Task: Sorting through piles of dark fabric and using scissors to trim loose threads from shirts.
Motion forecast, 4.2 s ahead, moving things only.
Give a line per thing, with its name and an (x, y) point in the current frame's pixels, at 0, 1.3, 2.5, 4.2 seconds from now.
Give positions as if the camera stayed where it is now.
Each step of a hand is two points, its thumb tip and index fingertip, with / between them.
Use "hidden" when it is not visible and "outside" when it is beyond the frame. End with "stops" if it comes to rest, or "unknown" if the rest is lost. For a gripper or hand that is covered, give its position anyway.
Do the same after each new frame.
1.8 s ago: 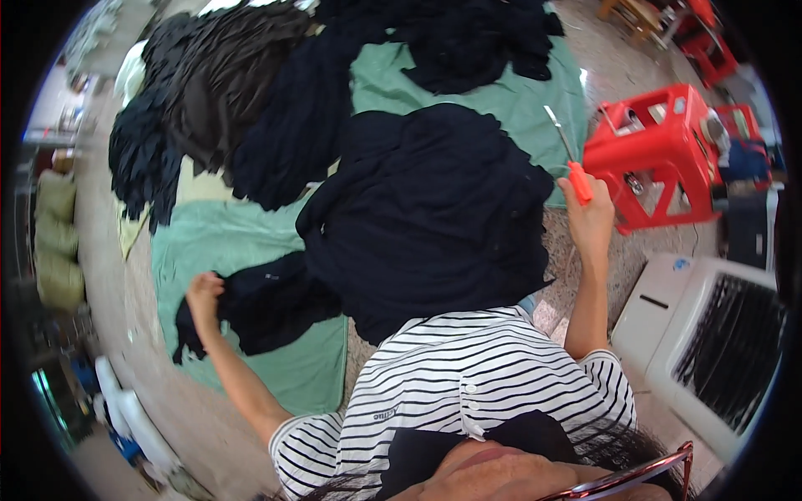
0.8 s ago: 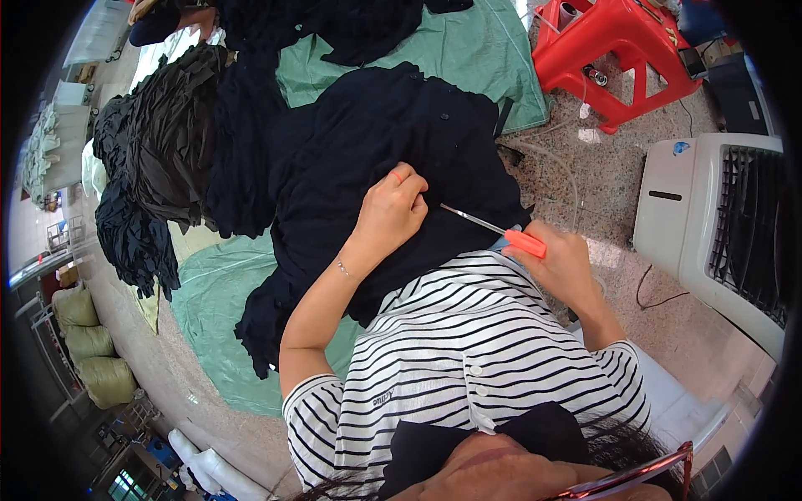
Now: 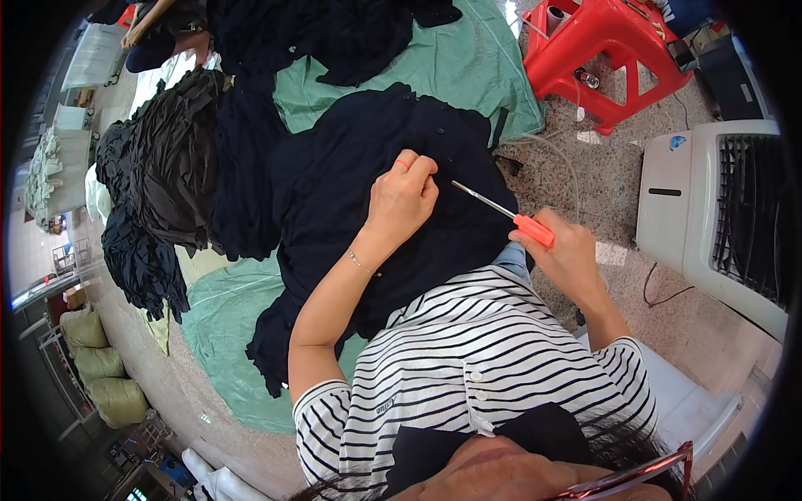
orange-handled thread trimmer: (515, 218) (536, 188) (556, 247) (528, 91)
navy button shirt: (382, 200) (389, 191) (398, 189) (196, 390)
left hand: (428, 179)/(433, 169) (459, 234)/(448, 224) (467, 203)/(472, 208) (154, 418)/(144, 414)
right hand: (513, 236)/(539, 231) (528, 206)/(547, 199) (557, 266)/(582, 262) (521, 112)/(525, 98)

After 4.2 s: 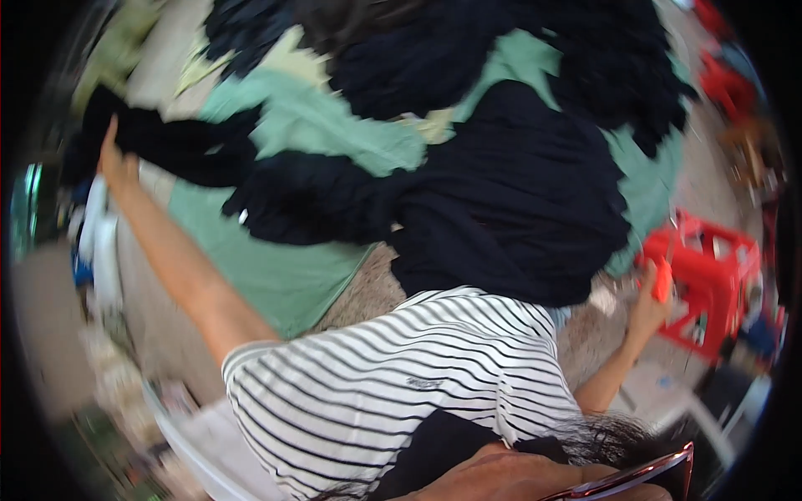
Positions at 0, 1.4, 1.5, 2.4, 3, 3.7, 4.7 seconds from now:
orange-handled thread trimmer: (664, 261) (630, 270) (629, 270) (647, 267) (639, 259) (649, 284) (618, 289)
navy button shirt: (188, 144) (476, 147) stops
navy button shirt: (514, 200) (525, 217) (525, 216) (536, 212) (540, 213) (546, 215) (552, 219)
left hand: (125, 126)/(120, 113) (585, 204)/(588, 197) (586, 205)/(589, 198) (610, 198)/(619, 194) (603, 195)/(607, 192) (601, 227)/(600, 209) (588, 216)/(587, 215)
right hand: (650, 265)/(657, 260) (626, 285)/(640, 298) (625, 285)/(640, 298) (640, 281)/(651, 298) (634, 276)/(647, 292) (640, 294)/(648, 313) (610, 306)/(623, 321)

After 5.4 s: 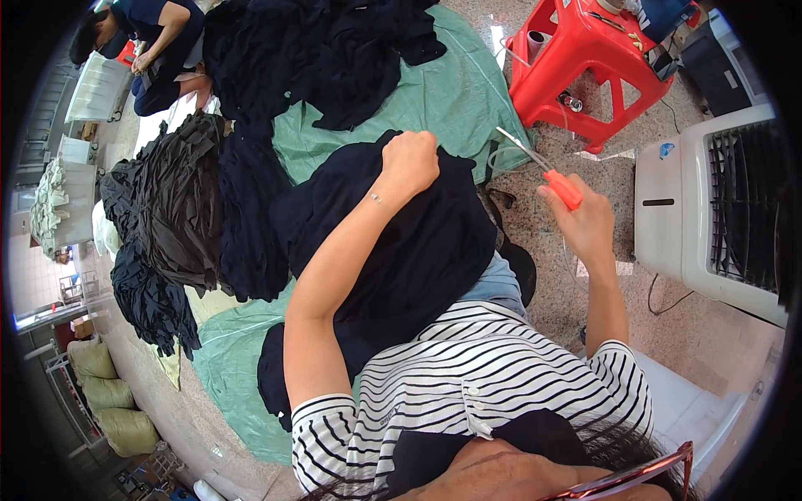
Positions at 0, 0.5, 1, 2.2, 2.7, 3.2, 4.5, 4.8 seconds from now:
orange-handled thread trimmer: (549, 172) (561, 168) (542, 140) (469, 177) (450, 196) (479, 168) (485, 211) (469, 213)
navy button shirt: (395, 244) (374, 243) (260, 397) (324, 360) stops
left hand: (436, 154)/(425, 151) (463, 283)/(460, 188) (206, 469)/(194, 460) (389, 179)/(392, 168) (385, 184)/(387, 174) (395, 156)/(398, 148) (420, 178)/(408, 178) (410, 178)/(398, 178)
right hand: (542, 187)/(564, 192) (555, 182)/(570, 187) (535, 158)/(542, 144) (467, 195)/(494, 189) (456, 214)/(488, 201) (477, 186)/(510, 182) (489, 229)/(518, 217) (475, 231)/(507, 219)

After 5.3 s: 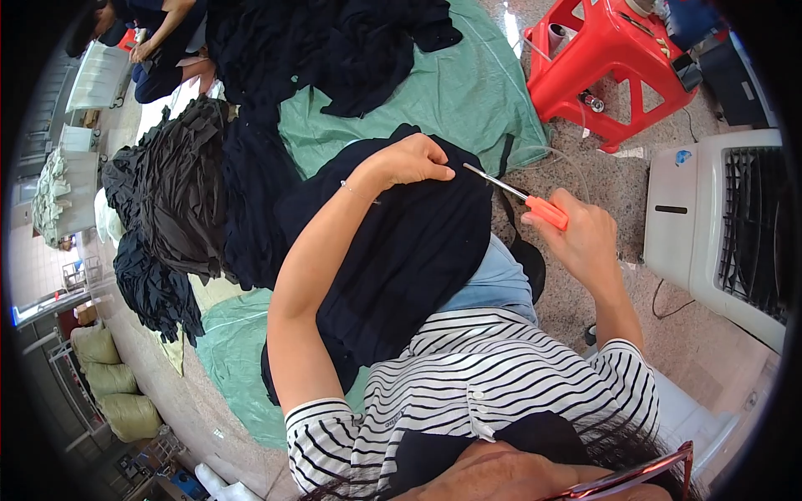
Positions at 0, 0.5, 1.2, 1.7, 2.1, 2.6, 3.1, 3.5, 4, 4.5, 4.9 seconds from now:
orange-handled thread trimmer: (526, 199) (516, 207) (569, 172) (572, 173) (570, 172) (566, 168) (569, 147) (521, 104) (517, 152) (516, 128) (430, 83)
navy button shirt: (395, 244) (404, 238) (413, 225) (408, 245) (398, 229) (403, 248) (272, 357) (267, 418) (288, 377) stops
left hand: (449, 177)/(444, 175) (442, 155)/(441, 164) (449, 120)/(441, 114) (471, 182)/(447, 152) (504, 213)/(506, 208) (455, 152)/(447, 140) (190, 377)/(181, 362) outside (288, 300)/(285, 294) (411, 244)/(408, 241) (420, 261)/(417, 252)
right hand: (527, 220)/(557, 216) (519, 226)/(549, 221) (562, 189)/(580, 198) (563, 189)/(582, 199) (562, 188)/(581, 198) (559, 184)/(576, 190) (561, 167)/(567, 158) (516, 130)/(526, 119) (509, 172)/(529, 160) (508, 147)/(513, 137) (424, 121)/(439, 86)

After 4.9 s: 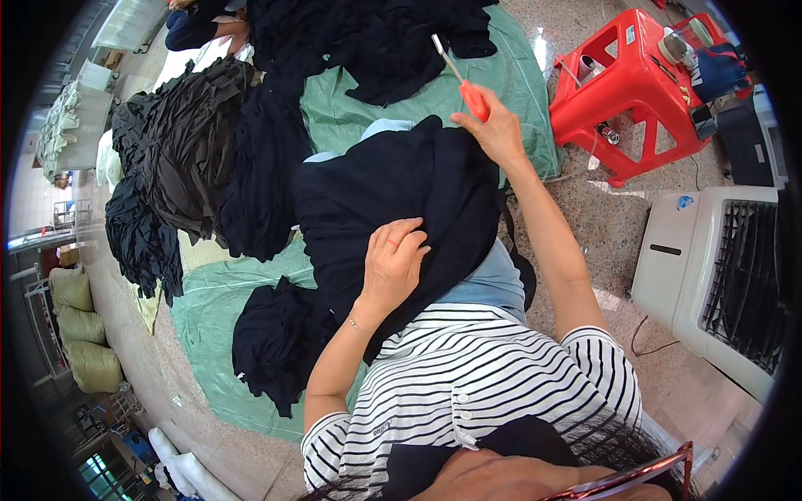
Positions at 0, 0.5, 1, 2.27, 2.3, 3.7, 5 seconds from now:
orange-handled thread trimmer: (462, 83) (568, 28) (674, 20) (488, 214) (482, 217) (489, 212) (463, 229)
navy button shirt: (401, 213) (425, 198) (471, 210) (406, 230) (406, 231) (394, 221) (404, 226)
left hand: (422, 248)/(422, 238) (398, 204)/(338, 123) (376, 325)/(366, 301) (385, 176)/(381, 165) (390, 182)/(383, 169) (448, 210)/(442, 178) (402, 190)/(382, 190)
right hand: (450, 116)/(470, 87) (537, 49)/(547, 17) unknown

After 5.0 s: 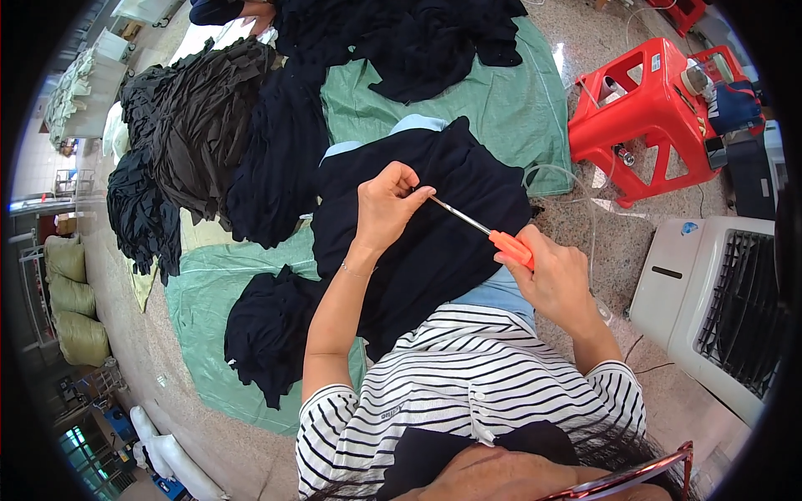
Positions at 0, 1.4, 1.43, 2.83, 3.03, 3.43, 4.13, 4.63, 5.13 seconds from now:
orange-handled thread trimmer: (490, 233) (520, 241) (519, 241) (608, 188) (593, 160) (573, 136) (554, 178) (493, 137) (485, 128)
navy button shirt: (420, 225) (442, 230) (441, 230) (254, 270) (257, 322) (223, 362) (285, 336) stops
left hand: (430, 189)/(410, 187) (454, 198)/(453, 191) (453, 197)/(453, 190) (214, 275)/(212, 228) (192, 316)/(186, 297) (128, 445)/(122, 437) (458, 260)/(445, 226) (363, 251)/(362, 248) (317, 239)/(310, 238)
right hand: (500, 258)/(523, 249) (525, 265)/(548, 260) (524, 265)/(547, 260) (594, 206)/(599, 199) (579, 179)/(585, 165) (561, 155)/(569, 146) (545, 197)/(557, 190) (509, 169)/(505, 135) (503, 154)/(505, 118)

